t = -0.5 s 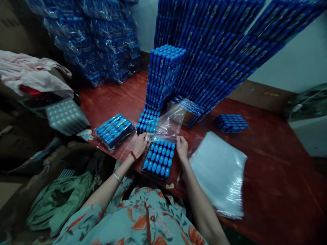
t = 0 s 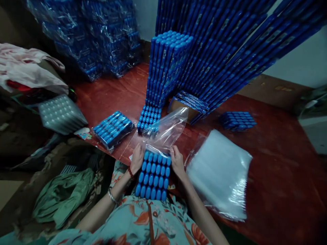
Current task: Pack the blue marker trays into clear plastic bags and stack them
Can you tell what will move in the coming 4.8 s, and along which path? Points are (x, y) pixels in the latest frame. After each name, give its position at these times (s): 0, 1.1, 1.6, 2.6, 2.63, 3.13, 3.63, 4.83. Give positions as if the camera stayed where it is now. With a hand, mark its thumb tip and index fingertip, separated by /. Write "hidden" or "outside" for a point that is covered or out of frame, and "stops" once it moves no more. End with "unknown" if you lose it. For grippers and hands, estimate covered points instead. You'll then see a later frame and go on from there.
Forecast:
boxed tray of blue markers: (154, 176) (155, 176) (156, 174) (154, 171) (154, 171) (149, 177) (149, 165) (144, 155)
clear plastic bag: (166, 133) (161, 142) (163, 138) (154, 165) (155, 165) (161, 148) (160, 142) (162, 142)
left hand: (145, 147)/(146, 149) (144, 152)/(146, 152) (148, 145)/(146, 146) (133, 195)/(136, 198) (133, 192)/(136, 196) (142, 128)/(133, 118) (143, 113)/(147, 112) (135, 115)/(139, 119)
right hand: (170, 149)/(169, 152) (171, 159)/(171, 157) (171, 149)/(172, 150) (175, 199)/(178, 205) (177, 195)/(180, 202) (191, 124)/(194, 129) (193, 113)/(197, 118) (173, 174)/(159, 161)

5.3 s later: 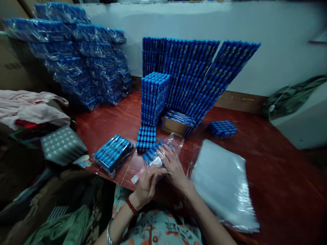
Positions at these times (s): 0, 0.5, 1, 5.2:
boxed tray of blue markers: (156, 156) (158, 160) (163, 162) (114, 122)
clear plastic bag: (162, 152) (160, 158) (165, 160) (114, 124)
left hand: (156, 176)/(164, 173) (160, 188)/(168, 189) (150, 185)/(158, 187) (121, 144)/(112, 144)
right hand: (162, 164)/(156, 152) (177, 148)/(177, 149) (192, 153)/(182, 153) (185, 116)/(183, 116)

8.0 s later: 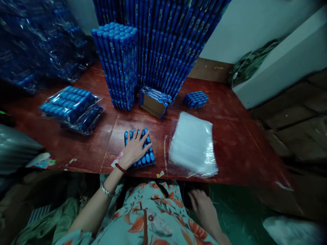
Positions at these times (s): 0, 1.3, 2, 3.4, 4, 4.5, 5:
clear plastic bag: hidden hidden (191, 155) (134, 137) (134, 141) (138, 136) (130, 118)
pile of clear plastic bags: (193, 144) hidden (195, 157) (190, 142) stops
left hand: (151, 144)/(150, 132) (151, 146)/(152, 136) (172, 149)/(170, 148) (114, 120)/(109, 112) (133, 158)/(139, 153) (129, 143)/(133, 143) (105, 116)/(106, 121)

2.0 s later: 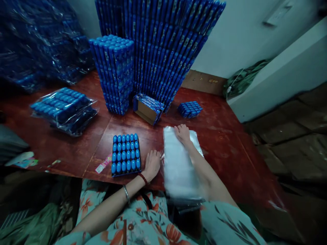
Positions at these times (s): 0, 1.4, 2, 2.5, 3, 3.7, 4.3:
block of blue markers: (126, 154) (126, 154) (126, 154) (126, 154) (126, 154) (127, 164) (126, 178)
shallow blue cardboard box: (126, 161) (126, 161) (126, 161) (126, 161) (126, 161) (127, 169) (127, 181)
clear plastic bag: (181, 163) (122, 141) (120, 144) (123, 140) (118, 122) (125, 127) (127, 136)
pile of clear plastic bags: (182, 165) (171, 149) stops
left hand: (160, 156)/(158, 155) (103, 122)/(99, 114) (117, 162)/(124, 157) (114, 147)/(118, 147) (91, 117)/(93, 123) (112, 142)/(113, 144) (111, 157)/(111, 159)
right hand: (176, 126)/(177, 128) (140, 142)/(144, 133) (126, 163)/(128, 142) (123, 147)/(124, 146) (139, 118)/(140, 118) (136, 138)/(135, 140) (138, 153)/(138, 152)

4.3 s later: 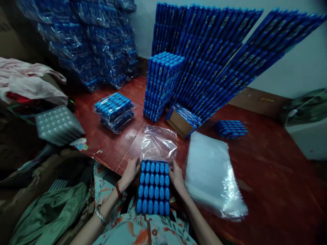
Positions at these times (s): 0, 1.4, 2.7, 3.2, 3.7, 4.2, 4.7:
block of blue markers: (154, 187) (157, 181) (146, 149) (147, 147) (144, 145) (153, 144) (157, 145)
shallow blue cardboard box: (154, 191) (156, 186) (146, 160) (147, 159) (144, 157) (155, 153) (158, 155)
clear plastic bag: (159, 144) (156, 177) (153, 140) (152, 144) (152, 140) (161, 143) (159, 151)
right hand: (167, 165)/(166, 164) (181, 203)/(185, 218) (142, 120)/(136, 113) (153, 100)/(149, 102) (181, 166)/(168, 150) (165, 151)/(160, 135) (178, 144)/(179, 151)

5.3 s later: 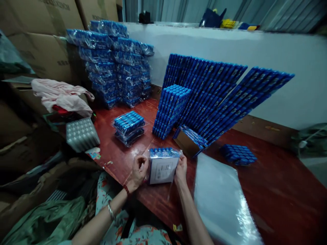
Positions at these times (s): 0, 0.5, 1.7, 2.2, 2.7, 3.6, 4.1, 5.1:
block of blue markers: (164, 157) (152, 168) (116, 154) (127, 114) stops
shallow blue cardboard box: (163, 167) (152, 173) (119, 160) (128, 119) stops
clear plastic bag: (163, 165) (153, 170) (117, 157) (127, 116) stops
shallow blue cardboard box: (186, 144) (186, 144) (186, 144) (186, 144) (186, 144) (176, 162) (170, 165) (156, 174)
block of blue markers: (176, 96) (176, 96) (176, 96) (176, 96) (176, 96) (176, 96) (177, 99) (155, 168)
right hand: (176, 156)/(177, 155) (170, 162)/(163, 163) (138, 148)/(136, 140) (140, 106)/(138, 108) (146, 118)/(146, 115) (188, 167)/(190, 159) unknown

